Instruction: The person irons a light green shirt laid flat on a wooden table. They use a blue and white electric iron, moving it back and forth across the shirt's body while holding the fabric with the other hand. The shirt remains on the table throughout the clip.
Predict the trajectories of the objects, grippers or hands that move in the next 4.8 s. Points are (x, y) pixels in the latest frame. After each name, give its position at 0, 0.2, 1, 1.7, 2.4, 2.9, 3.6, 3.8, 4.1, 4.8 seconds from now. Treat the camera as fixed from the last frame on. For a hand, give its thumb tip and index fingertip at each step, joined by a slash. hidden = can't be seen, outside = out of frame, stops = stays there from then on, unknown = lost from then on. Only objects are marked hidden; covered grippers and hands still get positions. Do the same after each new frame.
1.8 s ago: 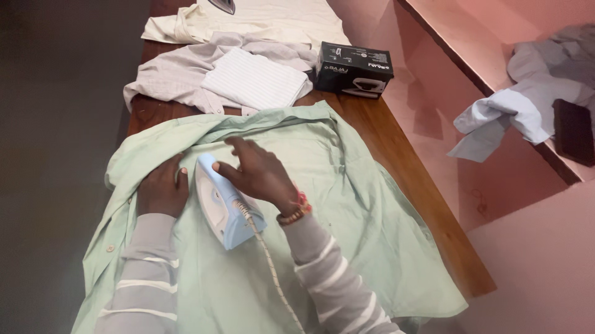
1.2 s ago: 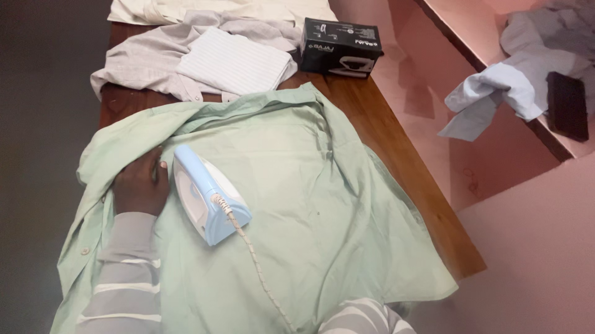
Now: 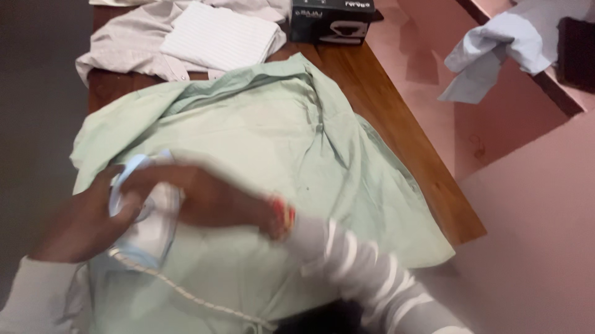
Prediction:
blue and white electric iron: (147, 213) (126, 230) (242, 178) (113, 241) (142, 236) (190, 197) (166, 257) (160, 271) (168, 254) (186, 193)
left hand: (138, 202)/(116, 168) (119, 227)/(92, 190) (253, 164)/(238, 131) (110, 228)/(72, 197) (143, 229)/(109, 194) (191, 182)/(166, 153) (165, 248)/(132, 219) (164, 261)/(128, 234) (175, 235)/(146, 212) (191, 176)/(169, 147)
right hand: (155, 206)/(141, 184) (257, 134)/(263, 114) (276, 129)/(286, 105) (282, 130)/(291, 107) (283, 132)/(291, 109) stops

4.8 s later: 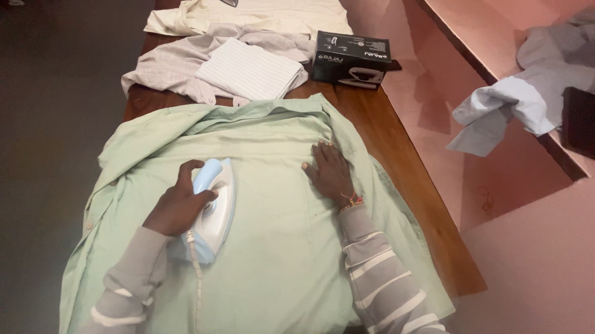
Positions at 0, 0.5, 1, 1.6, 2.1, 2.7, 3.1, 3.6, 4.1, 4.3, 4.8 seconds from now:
blue and white electric iron: (208, 210) (180, 256) (179, 268) (213, 208) (189, 247) (158, 281) (190, 237) (211, 209) (194, 214) (185, 234) (157, 261)
left hand: (214, 195)/(198, 165) (183, 241)/(163, 211) (183, 257)/(169, 224) (225, 191)/(209, 167) (197, 230)/(180, 202) (165, 277)/(147, 240) (203, 222)/(187, 191) (224, 195)/(213, 166) (182, 206)/(187, 174) (172, 224)/(182, 193) (131, 260)/(135, 238)
right hand: (304, 166)/(316, 146) (306, 166)/(316, 145) (305, 165)/(317, 145) (305, 167)/(317, 146) (305, 166)/(316, 146) (304, 168)/(315, 147) (304, 168)/(315, 147) (304, 167)/(314, 147) (303, 165)/(313, 144) (304, 161)/(309, 144) (300, 160)/(302, 148)

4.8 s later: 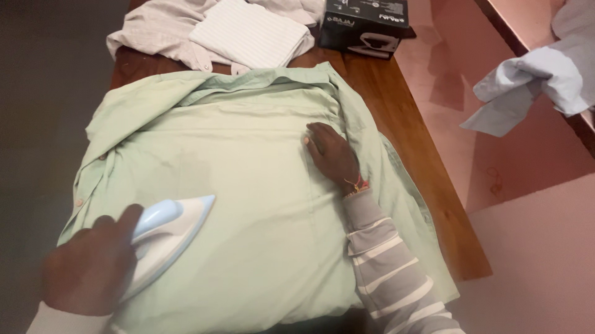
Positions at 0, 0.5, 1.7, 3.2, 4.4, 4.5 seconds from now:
blue and white electric iron: (156, 243) (162, 198) (152, 231) (214, 245) (172, 208) (175, 206)
left hand: (129, 243)/(133, 220) (141, 188)/(143, 163) (141, 227)/(128, 212) (190, 252)/(200, 219) (159, 199)/(149, 182) (164, 199)/(153, 182)
right hand: (307, 140)/(309, 127) (306, 144)/(311, 129) (310, 141)/(336, 115) stops

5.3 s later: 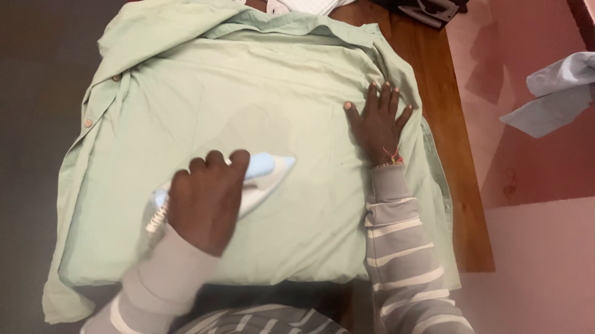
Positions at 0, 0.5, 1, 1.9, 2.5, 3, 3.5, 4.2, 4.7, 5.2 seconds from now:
blue and white electric iron: (231, 188) (251, 245) (261, 288) (186, 123) (189, 145) (209, 205) (225, 257) (180, 135) (182, 145) (199, 184)
left hand: (228, 180)/(230, 168) (256, 248)/(266, 226) (259, 292)/(272, 258) (171, 104)/(169, 86) (178, 122)/(180, 119) (201, 198)/(204, 189) (210, 252)/(229, 224) (153, 117)/(156, 113) (174, 124)/(170, 120) (197, 176)/(193, 170)

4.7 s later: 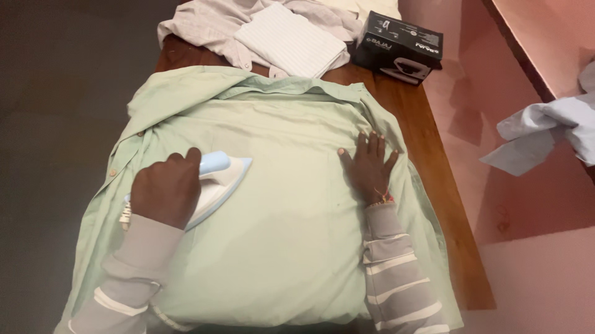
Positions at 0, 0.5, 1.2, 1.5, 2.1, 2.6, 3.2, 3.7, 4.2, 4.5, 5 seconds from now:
blue and white electric iron: (196, 189) (210, 224) (226, 305) (184, 257) (184, 168) (191, 157) (237, 150) (271, 176) (270, 218) (263, 242) (247, 300)
left hand: (190, 172)/(187, 168) (208, 217)/(205, 212) (231, 308)/(233, 279) (175, 256)/(167, 236) (161, 151)/(162, 145) (174, 140)/(174, 134) (237, 127)/(236, 123) (282, 160)/(277, 155) (279, 202)/(278, 205) (268, 234)/(270, 233) (256, 303)/(264, 281)
right hand: (341, 152)/(365, 133) (340, 152)/(363, 134) (339, 151)/(362, 133) (339, 152)/(362, 134) (338, 151)/(361, 133) (338, 152)/(362, 134) (348, 147)/(367, 133) (348, 148)/(365, 130) (334, 151)/(341, 135) (329, 159)/(336, 141) (328, 160)/(335, 140)

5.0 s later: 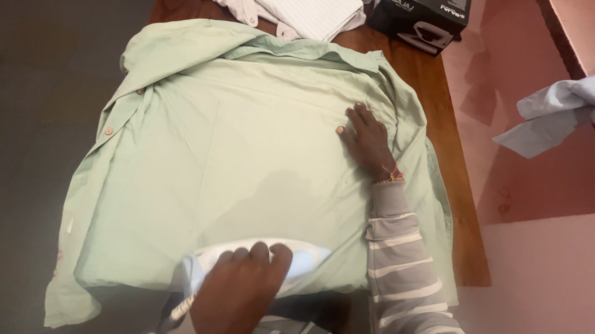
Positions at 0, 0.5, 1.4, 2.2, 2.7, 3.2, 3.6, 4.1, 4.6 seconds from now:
blue and white electric iron: (255, 266) (243, 273) (191, 149) (237, 161) (267, 204) (262, 260) (252, 293) (197, 177) (149, 141)
left hand: (264, 270)/(273, 249) (226, 267)/(242, 242) (170, 131)/(171, 126) (251, 148)/(237, 139) (268, 195)/(271, 194) (271, 264)/(275, 246) (257, 300)/(265, 280) (203, 162)/(178, 151) (125, 119)/(123, 114)
right hand: (340, 132)/(349, 111) (341, 131)/(349, 111) (343, 131)/(352, 111) (354, 122)/(361, 109) (369, 118)/(380, 106) (363, 121)/(381, 103) stops

